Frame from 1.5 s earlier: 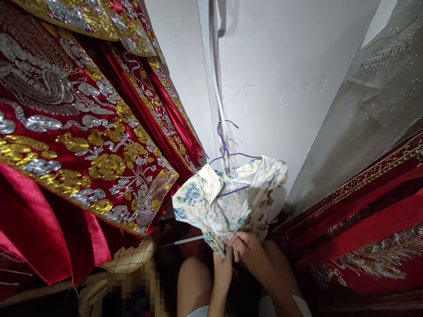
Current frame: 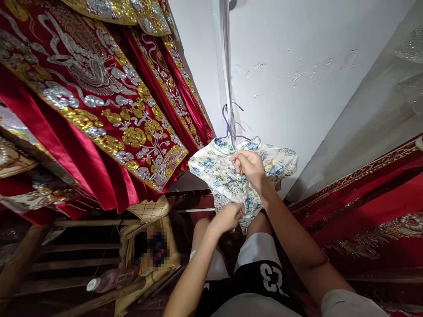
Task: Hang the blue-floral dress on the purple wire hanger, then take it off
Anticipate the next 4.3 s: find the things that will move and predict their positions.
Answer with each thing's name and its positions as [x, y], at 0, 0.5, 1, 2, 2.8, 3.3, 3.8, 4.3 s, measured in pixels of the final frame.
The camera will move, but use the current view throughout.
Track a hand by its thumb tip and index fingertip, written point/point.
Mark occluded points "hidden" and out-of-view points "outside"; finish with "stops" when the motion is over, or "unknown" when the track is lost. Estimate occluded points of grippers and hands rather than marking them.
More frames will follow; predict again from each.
blue-floral dress: [238, 180] [228, 179] [237, 181] [238, 198] [220, 203] [227, 195] [229, 196] [230, 197]
purple wire hanger: [231, 141] [231, 141] [231, 141] [231, 141] [231, 141] [231, 141] [234, 151] [233, 148]
left hand: [244, 210]/[244, 215] [219, 151]/[220, 152] [194, 185]/[195, 186] [231, 198]/[235, 198] [192, 203]/[189, 208] [197, 184]/[195, 189] [207, 159]/[209, 150] [198, 165]/[205, 151]
right hand: [235, 156]/[231, 163] [231, 169]/[231, 177] [237, 201]/[236, 209] unknown

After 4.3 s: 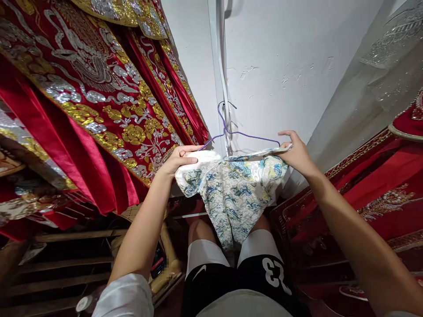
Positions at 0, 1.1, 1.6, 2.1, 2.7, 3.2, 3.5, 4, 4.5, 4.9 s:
blue-floral dress: [233, 192] hidden hidden [228, 184] [220, 192] [192, 229] [211, 211] [218, 183] [223, 179] [220, 182]
purple wire hanger: [231, 144] hidden hidden [227, 140] [182, 165] [217, 177] [220, 165] [227, 143] stops

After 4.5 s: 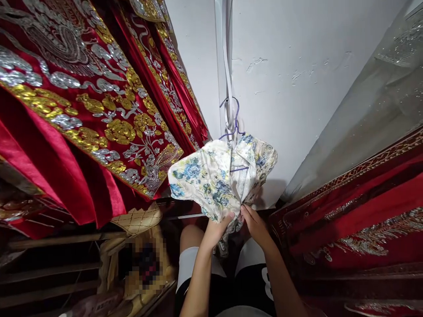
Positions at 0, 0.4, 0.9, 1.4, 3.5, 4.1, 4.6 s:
blue-floral dress: [223, 183] [220, 187] [233, 178] [231, 180] [232, 232] [227, 206] [228, 191]
purple wire hanger: [233, 145] [233, 145] [233, 145] [233, 145] [233, 145] [233, 145] [249, 146]
left hand: [233, 213]/[228, 203] [204, 206]/[193, 203] [235, 212]/[237, 210] [241, 216]/[241, 219] [234, 221]/[241, 211] [194, 202]/[189, 208] [209, 159]/[206, 164]
right hand: [241, 207]/[241, 217] [238, 210]/[241, 220] [237, 213]/[236, 219] [241, 162]/[242, 168] [228, 225]/[233, 220] [250, 167]/[247, 170] [269, 173]/[262, 162]

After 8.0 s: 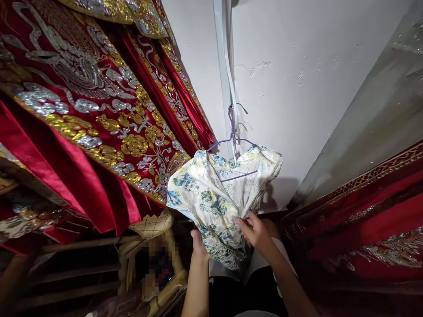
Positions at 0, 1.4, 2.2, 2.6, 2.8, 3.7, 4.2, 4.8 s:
blue-floral dress: [223, 203] [245, 190] [243, 182] [244, 202] [259, 210] [230, 214] [241, 207] [233, 212]
left hand: [219, 227]/[224, 221] [244, 190]/[247, 187] [189, 182]/[195, 182] [206, 199]/[215, 199] [252, 214]/[255, 219] [202, 218]/[201, 218] [194, 188]/[199, 178] [187, 194]/[189, 186]
right hand: [236, 221]/[241, 227] [243, 158]/[243, 168] [244, 209]/[244, 221] [245, 227]/[250, 239] [251, 198]/[238, 206] [247, 170]/[242, 164] [269, 181]/[266, 176] [260, 183]/[261, 179]

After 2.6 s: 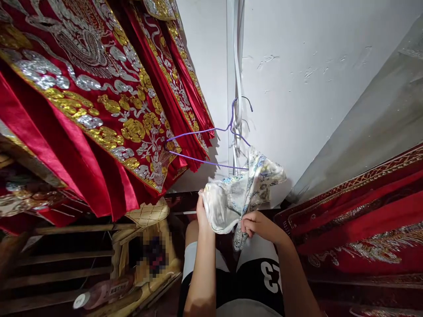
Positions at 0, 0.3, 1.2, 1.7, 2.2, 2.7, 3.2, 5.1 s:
blue-floral dress: [241, 195] [256, 204] [226, 207] [238, 201] [230, 204] [230, 204] [234, 203] [235, 190]
purple wire hanger: [221, 145] [221, 145] [221, 145] [221, 145] [221, 145] [221, 145] [250, 153] [212, 145]
left hand: [204, 191]/[213, 191] [249, 207]/[251, 211] [199, 209]/[198, 209] [193, 179]/[198, 170] [185, 184]/[187, 176] [191, 163]/[191, 156] [209, 152]/[217, 147] [207, 142]/[207, 154]
right hand: [240, 220]/[244, 231] [248, 192]/[235, 199] [246, 165]/[242, 159] [267, 177]/[264, 172] [258, 179]/[259, 174] [261, 182]/[261, 178] [260, 191]/[257, 169] [272, 231]/[241, 189]

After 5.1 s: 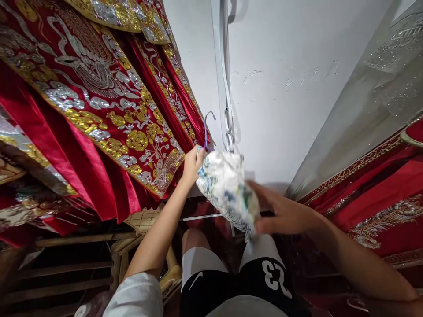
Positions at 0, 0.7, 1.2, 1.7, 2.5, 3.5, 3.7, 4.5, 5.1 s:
blue-floral dress: [228, 189] [222, 191] [225, 194] [228, 187] [239, 180] [237, 175] [231, 174] [236, 215] [235, 217]
purple wire hanger: [206, 150] [221, 147] [234, 146] stops
right hand: [256, 217]/[232, 186] [269, 176]/[271, 157] [255, 194]/[256, 173] [242, 213]/[245, 223] [245, 190]/[244, 199] [243, 176]/[244, 185] [246, 195]/[245, 205] [244, 193]/[226, 212] [241, 174]/[236, 162]

